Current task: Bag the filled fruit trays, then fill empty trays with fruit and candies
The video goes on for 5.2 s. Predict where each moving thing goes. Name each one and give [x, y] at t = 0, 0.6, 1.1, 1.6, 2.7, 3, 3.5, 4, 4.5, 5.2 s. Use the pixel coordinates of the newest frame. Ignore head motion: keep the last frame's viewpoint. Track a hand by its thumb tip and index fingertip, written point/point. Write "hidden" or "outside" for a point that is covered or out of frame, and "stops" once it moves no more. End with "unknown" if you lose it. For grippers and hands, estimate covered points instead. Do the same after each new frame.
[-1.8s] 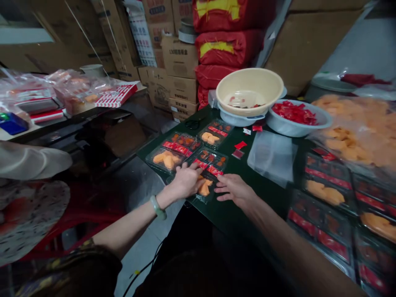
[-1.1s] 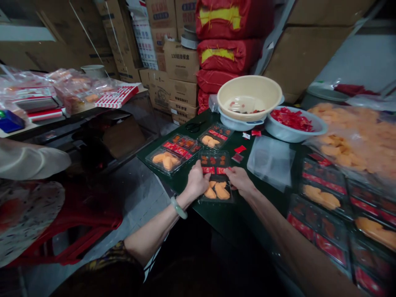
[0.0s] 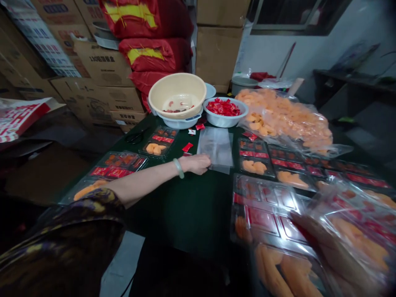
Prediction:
filled fruit and candy tray: hidden [255, 232] [225, 229] [217, 235] outside [206, 285] [200, 290] [198, 288] [185, 294] [175, 228]
clear plastic bag: [215, 148] [217, 147] [215, 148] [214, 159] [186, 173] [187, 183] [194, 193] [198, 190] [185, 209] [175, 219]
left hand: [204, 168]/[207, 169] [209, 161]/[205, 159] [213, 157]/[206, 162] [214, 177]/[205, 175] [196, 197]/[192, 200] [190, 200]/[182, 206] [190, 213]/[194, 220] [176, 199]/[171, 205] [160, 248]/[162, 259] [149, 261]/[154, 272]

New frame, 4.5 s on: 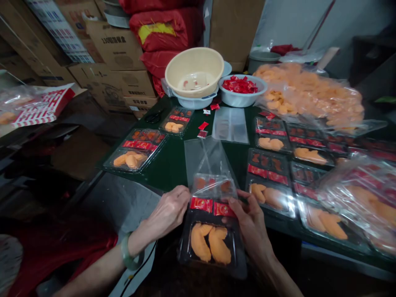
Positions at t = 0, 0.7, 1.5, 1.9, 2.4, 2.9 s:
filled fruit and candy tray: [212, 223] [204, 183] [207, 157] [213, 158] outside [391, 200]
clear plastic bag: [209, 167] [204, 177] [207, 155] [213, 156] outside [391, 200]
left hand: [187, 198]/[189, 206] [180, 204]/[185, 211] [197, 161]/[196, 172] [208, 180]/[200, 173] outside [226, 186]/[224, 176]
right hand: [231, 197]/[236, 192] [216, 223]/[215, 204] [200, 176]/[207, 187] [208, 189]/[212, 193] outside [339, 217]/[335, 193]

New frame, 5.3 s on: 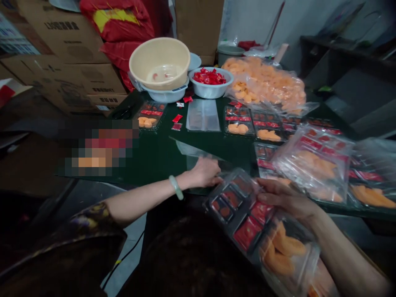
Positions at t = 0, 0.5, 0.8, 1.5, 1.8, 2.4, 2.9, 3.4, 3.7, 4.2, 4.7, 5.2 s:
filled fruit and candy tray: [260, 231] [256, 233] [257, 242] [256, 234] [258, 235] [251, 240] [241, 223] [225, 214] [222, 216] [225, 213] [218, 214] [199, 221]
clear plastic bag: [201, 161] [206, 156] [206, 155] [206, 159] [204, 161] [203, 154] [203, 159] [210, 156] [213, 158] [219, 147] [217, 146] [198, 171]
left hand: [221, 179]/[211, 178] [215, 178]/[212, 181] [216, 178]/[208, 175] [209, 176]/[211, 181] [207, 184]/[207, 184] [205, 172]/[202, 181] [210, 178]/[208, 182] [196, 167]/[194, 172] [204, 162]/[198, 168] [203, 161]/[205, 158] [193, 166]/[195, 168] [173, 198]/[178, 202]
right hand: [256, 196]/[257, 193] [250, 198]/[253, 198] [246, 205]/[248, 202] [245, 199]/[250, 200] [246, 201]/[251, 202] [236, 203]/[240, 200] [239, 192]/[230, 173] [237, 189]/[236, 172] [232, 190]/[230, 172] [234, 187]/[232, 169] [232, 191]/[234, 175] [219, 202]/[221, 198]

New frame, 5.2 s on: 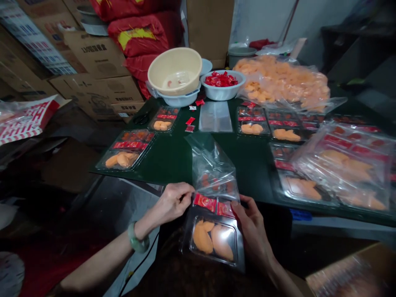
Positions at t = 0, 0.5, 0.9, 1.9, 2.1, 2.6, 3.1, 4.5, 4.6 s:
filled fruit and candy tray: [214, 219] [205, 202] [208, 196] [210, 186] [209, 192] [202, 196] [208, 160] [307, 123] [368, 125]
clear plastic bag: [212, 169] [198, 168] [209, 174] [210, 171] [210, 173] [202, 194] [208, 160] [305, 126] [366, 127]
left hand: [189, 195]/[194, 199] [177, 195]/[179, 200] [179, 195]/[180, 198] [198, 189]/[194, 190] [191, 192]/[195, 200] [190, 211]/[191, 225] [201, 190]/[195, 177] [303, 137]/[281, 124] [350, 133]/[330, 121]
right hand: [234, 200]/[236, 197] [212, 167]/[222, 146] [228, 148]/[229, 148] [228, 167]/[236, 164] [226, 175]/[229, 170] [228, 224]/[224, 219] [212, 179]/[213, 181] [345, 211]/[344, 201] [375, 227]/[382, 219]

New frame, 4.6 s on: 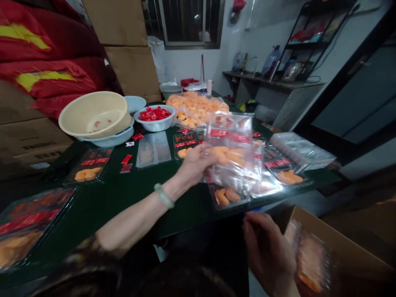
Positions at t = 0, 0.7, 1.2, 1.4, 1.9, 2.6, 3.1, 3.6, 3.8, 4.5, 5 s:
filled fruit and candy tray: [229, 147] [236, 162] stops
filled fruit and candy tray: [185, 145] [184, 145] [182, 148] [178, 159] [179, 190] [169, 199] [157, 211] [167, 229] [164, 233] [159, 238] [153, 210]
clear plastic bag: [229, 148] [236, 162] stops
clear plastic bag: [153, 149] [153, 149] [153, 149] [153, 149] [152, 150] [153, 152] [148, 164] [141, 184] [153, 181] [151, 187] [150, 195]
right hand: [247, 223]/[244, 217] [182, 147]/[187, 143] unknown

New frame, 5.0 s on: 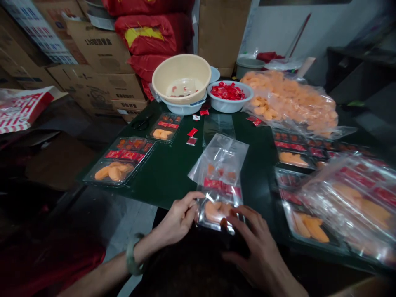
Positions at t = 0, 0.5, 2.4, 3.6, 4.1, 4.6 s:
filled fruit and candy tray: [220, 196] [194, 169] [366, 203] stops
filled fruit and candy tray: [120, 162] [120, 162] [120, 162] [132, 169] [225, 206] [236, 229]
clear plastic bag: [223, 181] [192, 172] [366, 203] stops
clear plastic bag: [209, 161] [209, 161] [205, 149] [199, 149] [207, 151] [214, 153]
left hand: [195, 209]/[203, 201] [191, 190]/[182, 183] [212, 173]/[210, 172] [123, 164]/[122, 169] unknown
right hand: [229, 245]/[231, 220] [209, 187]/[211, 197] [261, 210]/[260, 201] [141, 152]/[144, 154] [237, 184]/[242, 184] [245, 200]/[246, 201]

